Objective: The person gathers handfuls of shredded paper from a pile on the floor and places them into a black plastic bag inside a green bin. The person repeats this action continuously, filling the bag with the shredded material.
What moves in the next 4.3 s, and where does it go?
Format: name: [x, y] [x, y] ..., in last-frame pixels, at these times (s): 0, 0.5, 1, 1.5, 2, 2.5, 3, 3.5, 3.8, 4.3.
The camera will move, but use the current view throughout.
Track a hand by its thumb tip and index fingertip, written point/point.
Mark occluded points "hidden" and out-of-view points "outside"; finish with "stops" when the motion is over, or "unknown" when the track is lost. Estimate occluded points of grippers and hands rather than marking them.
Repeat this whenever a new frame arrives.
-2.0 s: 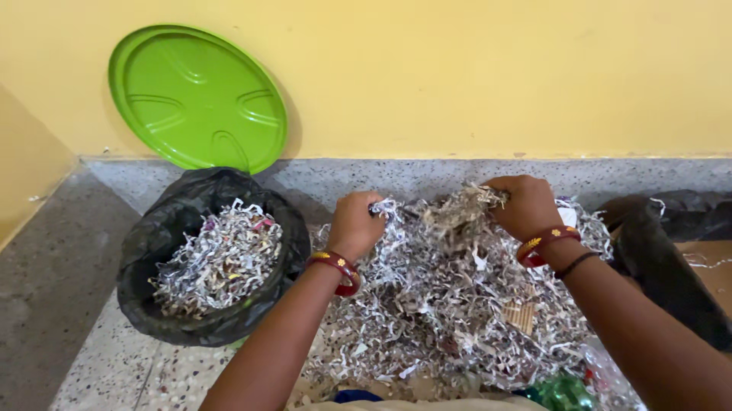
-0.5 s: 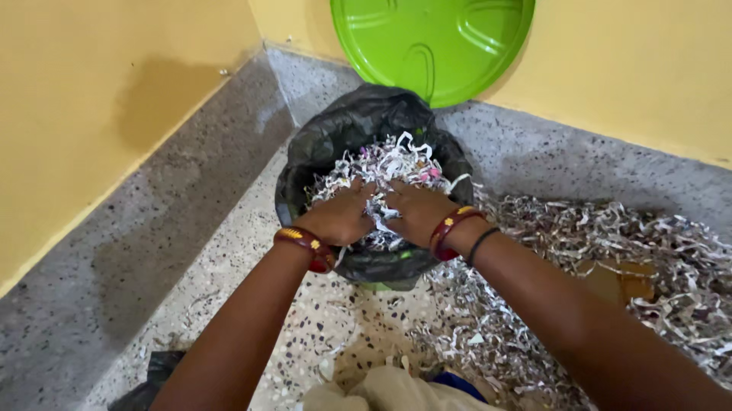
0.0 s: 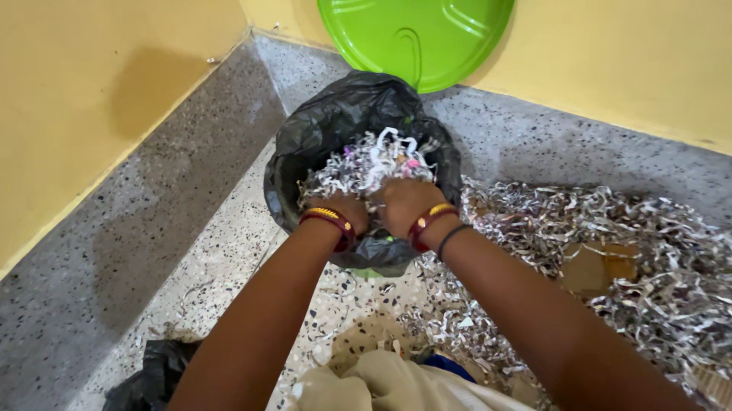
corrugated cardboard piece with paper shreds: [595, 267] [595, 267] [595, 267] [595, 267] [576, 258] [639, 221] [697, 140] [433, 3] [371, 151] [380, 163]
left hand: [357, 218]/[357, 212] [375, 178]/[371, 155] [560, 235]/[589, 162] [508, 243]/[524, 192] [531, 254]/[556, 227] [538, 202]/[554, 189] [554, 127]/[564, 103] [328, 43]/[322, 32] [338, 185]/[337, 156] [397, 212]/[390, 162]
right hand: [385, 210]/[377, 203] [521, 196]/[526, 166] [628, 254]/[655, 209] [607, 276]/[648, 223] [589, 270]/[604, 252] [671, 234]/[689, 230] outside [473, 28]/[498, 15] [391, 155]/[403, 147] [435, 166]/[428, 128]

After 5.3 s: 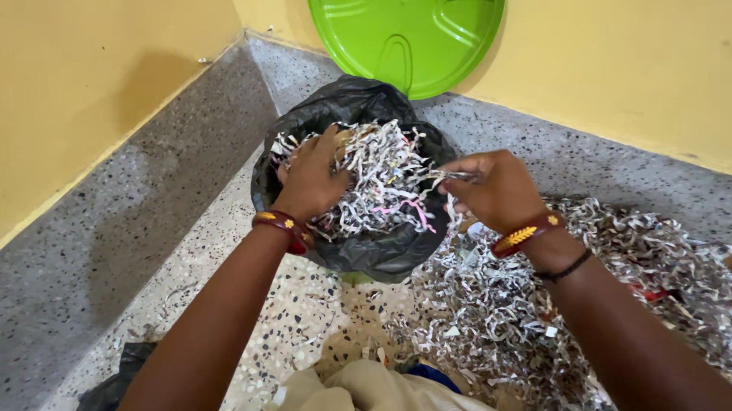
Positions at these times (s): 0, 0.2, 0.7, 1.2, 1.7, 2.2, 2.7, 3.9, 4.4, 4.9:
handful of shredded paper: hidden hidden hidden hidden hidden [531, 256] [531, 256] [506, 273] [551, 242] [565, 212]
left hand: [347, 178]/[336, 128] [349, 175]/[344, 128] [367, 217]/[365, 185] [361, 214]/[367, 191] [443, 178]/[433, 119] [492, 252]/[527, 204] [465, 273]/[460, 215] [455, 274]/[459, 260] [486, 238]/[489, 219] [454, 185]/[452, 145]
right hand: [445, 187]/[442, 176] [409, 167]/[399, 150] [382, 212]/[387, 209] [381, 197]/[383, 195] [553, 230]/[556, 201] [561, 281]/[564, 237] [506, 280]/[504, 234] [526, 295]/[508, 280] [580, 248]/[565, 226] [572, 190]/[557, 163]

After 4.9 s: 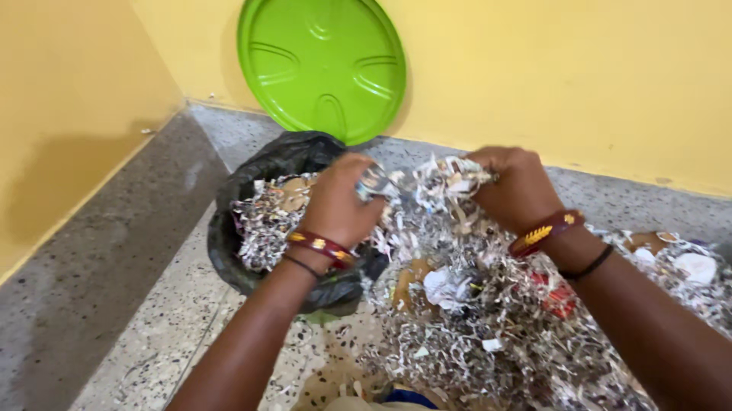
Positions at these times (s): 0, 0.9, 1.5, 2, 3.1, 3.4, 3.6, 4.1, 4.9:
handful of shredded paper: [423, 191] [294, 214] [314, 211] [299, 209] [299, 209] [299, 209] [299, 209] hidden hidden
left hand: [381, 196]/[374, 165] [314, 232]/[317, 185] [323, 248]/[320, 206] [300, 247]/[285, 195] [304, 261]/[304, 232] [292, 238]/[295, 221] [304, 241]/[290, 219] [519, 267]/[536, 181] [564, 313]/[567, 256]
right hand: [472, 188]/[457, 168] [322, 242]/[305, 211] [377, 306]/[371, 288] [351, 224]/[340, 189] [324, 244]/[323, 233] [342, 239]/[334, 224] [409, 258]/[403, 226] [658, 352]/[694, 320] [629, 357]/[659, 296]

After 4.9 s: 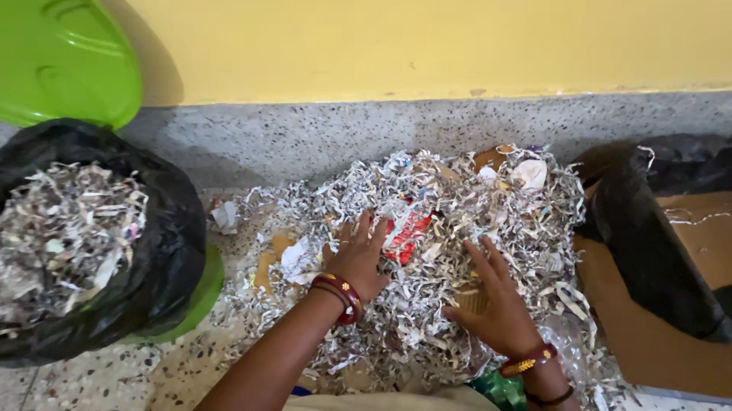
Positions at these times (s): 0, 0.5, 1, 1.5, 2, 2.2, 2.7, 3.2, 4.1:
large clump of shredded paper with red scrap: [429, 265] [443, 265] [440, 260] [439, 260] [434, 242] [425, 231] [300, 210] outside [79, 256]
left hand: [387, 284]/[383, 219] [396, 269]/[405, 206] [390, 260]/[403, 241] [387, 254]/[399, 241] [349, 235]/[361, 217] [327, 231]/[340, 207] [143, 215]/[163, 180] outside [66, 303]/[50, 257]
right hand: [445, 314]/[465, 240] [470, 298]/[489, 240] [481, 297]/[484, 239] [482, 297]/[474, 254] [493, 295]/[506, 257] [499, 295]/[508, 251] [382, 267]/[377, 204] outside [90, 294]/[94, 262]

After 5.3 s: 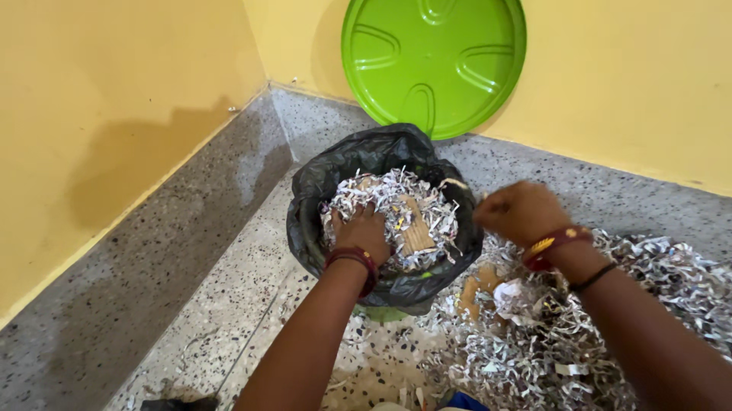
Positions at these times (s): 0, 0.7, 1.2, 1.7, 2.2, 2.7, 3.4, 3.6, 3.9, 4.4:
handful of shredded paper: hidden hidden hidden hidden [499, 348] [483, 348] [517, 334] [520, 343] [513, 349] [556, 314]
left hand: [386, 250]/[378, 220] [376, 244]/[379, 227] [383, 245]/[375, 199] [509, 285]/[529, 220] [457, 366]/[463, 304] [471, 375]/[475, 312] [507, 375]/[502, 304] [508, 390]/[508, 332] [472, 351]/[482, 345] [490, 317]/[498, 302]
right hand: [476, 219]/[478, 217] [417, 246]/[414, 243] [478, 254]/[466, 239] [551, 352]/[551, 327] [525, 391]/[527, 319] [505, 379]/[491, 343] [527, 373]/[540, 311] [528, 395]/[524, 326] [545, 371]/[536, 339] [593, 337]/[598, 303]

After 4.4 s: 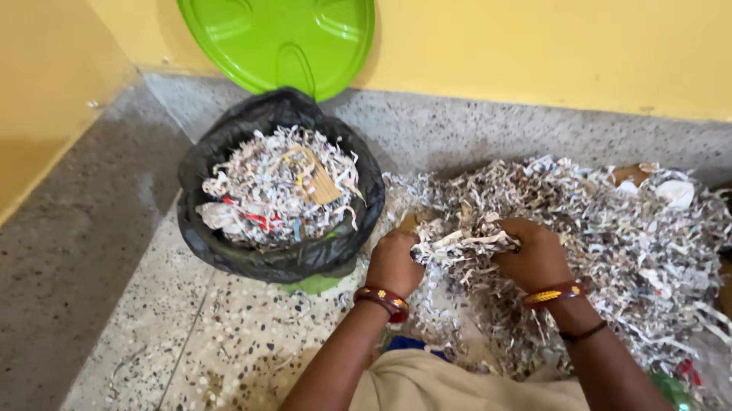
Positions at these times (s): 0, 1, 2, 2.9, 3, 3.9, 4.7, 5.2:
handful of shredded paper: [461, 243] [276, 137] [293, 191] stops
orange-brown cardboard scrap with paper bits: [409, 224] [409, 224] [409, 224] [409, 224] [409, 224] hidden [424, 238] [430, 252]
left hand: [411, 261]/[417, 246] [255, 162]/[253, 142] [297, 243]/[296, 205] [306, 231]/[301, 197] [303, 226]/[296, 187] [463, 254]/[450, 169] [437, 291]/[427, 237] [432, 292]/[430, 262]
right hand: [497, 256]/[497, 226] [305, 140]/[305, 110] [332, 216]/[313, 198] [332, 223]/[310, 199] [330, 221]/[309, 193] [497, 257]/[490, 202] [464, 293]/[448, 228] [459, 296]/[446, 253]

